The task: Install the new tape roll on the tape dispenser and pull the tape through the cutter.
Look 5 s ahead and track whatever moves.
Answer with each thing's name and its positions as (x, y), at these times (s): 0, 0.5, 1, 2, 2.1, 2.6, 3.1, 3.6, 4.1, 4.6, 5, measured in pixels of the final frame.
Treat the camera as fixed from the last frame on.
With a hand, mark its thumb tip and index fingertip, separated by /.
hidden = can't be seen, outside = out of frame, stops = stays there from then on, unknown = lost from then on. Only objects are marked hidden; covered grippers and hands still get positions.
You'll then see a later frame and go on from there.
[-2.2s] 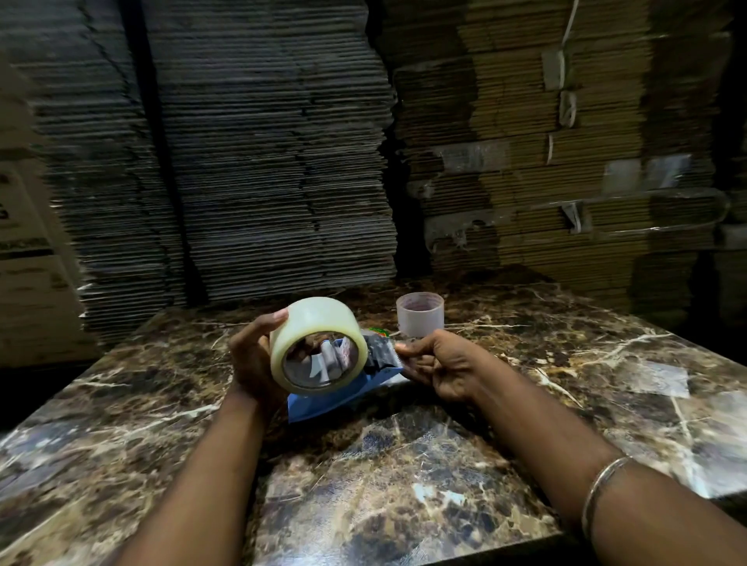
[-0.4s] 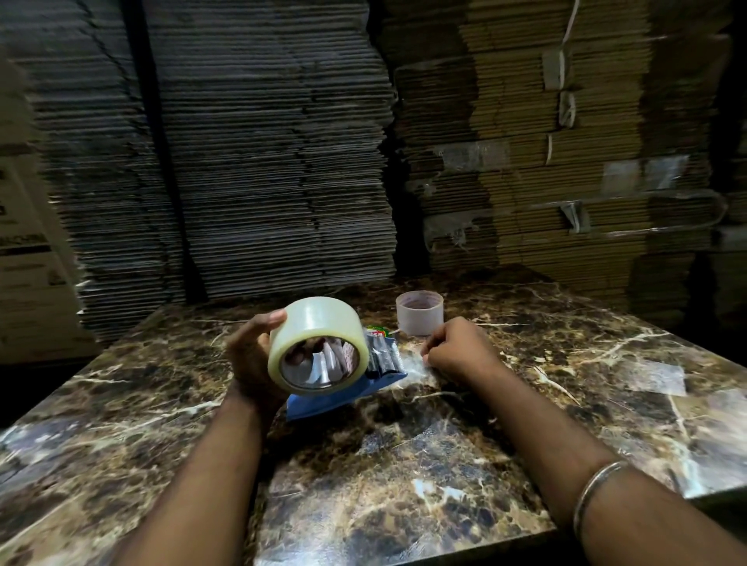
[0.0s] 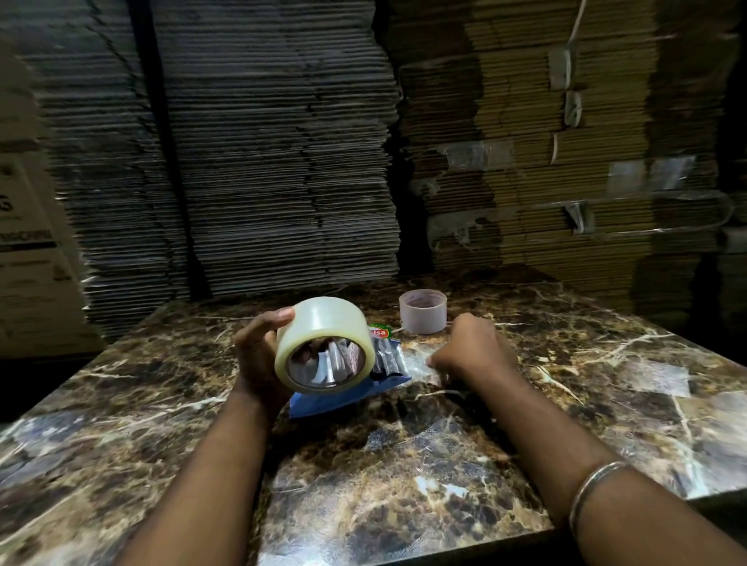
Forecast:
clear packing tape roll: (324, 345) (329, 341) (339, 334) (372, 335) (372, 337) (375, 346) (379, 355) (365, 350) (358, 359) (354, 363) (354, 364)
blue tape dispenser: (351, 391) (346, 389) (346, 385) (377, 394) (378, 396) (381, 398) (386, 403) (363, 397) (391, 387) (392, 394) (393, 395)
left hand: (293, 312)/(322, 337) (299, 305)/(326, 311) (319, 296)/(332, 304) (363, 316)/(370, 331) (361, 322)/(368, 334) (370, 366)/(369, 359) (375, 397)/(372, 377) (359, 311)/(369, 339) (343, 324)/(357, 336) (332, 329)/(354, 344) (335, 327)/(359, 344)
right hand: (433, 357)/(450, 343) (428, 362)/(427, 326) (370, 336)/(376, 343) (381, 314)/(379, 335) (381, 322)/(379, 335) (384, 358)/(375, 357) (392, 385)/(382, 376) (372, 390)/(379, 380) (392, 312)/(400, 331) (385, 313)/(400, 356) (382, 330)/(382, 351)

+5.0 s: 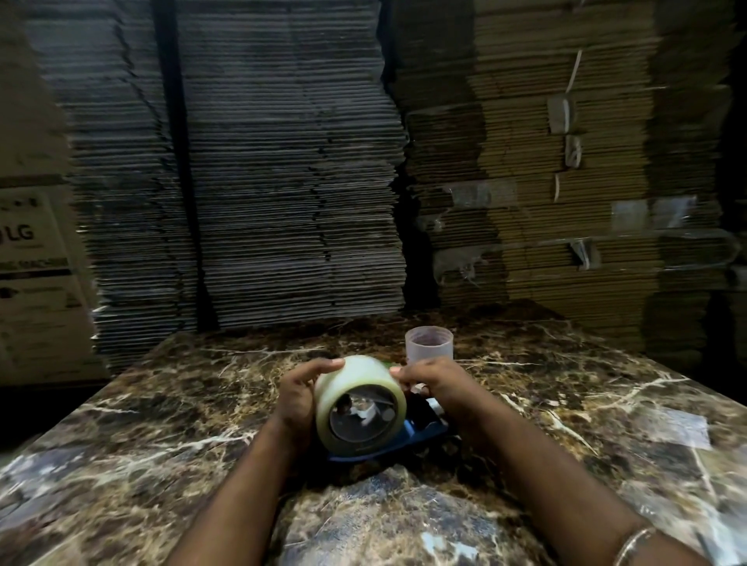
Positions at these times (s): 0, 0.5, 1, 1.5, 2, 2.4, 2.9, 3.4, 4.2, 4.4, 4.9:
clear packing tape roll: (360, 405) (361, 405) (357, 404) (351, 403) (351, 401) stops
blue tape dispenser: (399, 439) (400, 439) (397, 436) (391, 435) (390, 433) (387, 433) (386, 433) (387, 433) (383, 435) (384, 432) (372, 438)
left hand: (342, 365)/(365, 384) (334, 372)/(360, 380) (339, 361)/(354, 370) (333, 359)/(348, 375) (324, 365)/(333, 380) (324, 361)/(340, 375) (321, 360)/(349, 377) (321, 362)/(339, 369) (314, 357)/(326, 362) (307, 354)/(326, 361) (293, 366)/(317, 389)
right hand: (389, 370)/(388, 391) (400, 390)/(404, 397) (409, 395)/(411, 395) (424, 395)/(423, 392) (427, 401)/(434, 407) (432, 400)/(434, 401) (434, 401)/(431, 406) (418, 406)/(431, 404) (427, 419)/(415, 398) (406, 378)/(409, 376) (400, 440)/(394, 397)

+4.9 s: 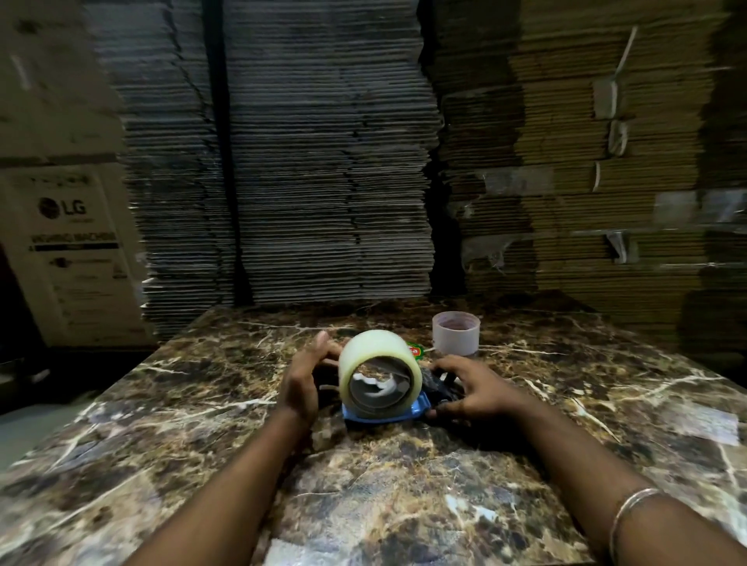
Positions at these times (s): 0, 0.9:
left hand: (333, 340)/(353, 363) (363, 429)/(366, 379)

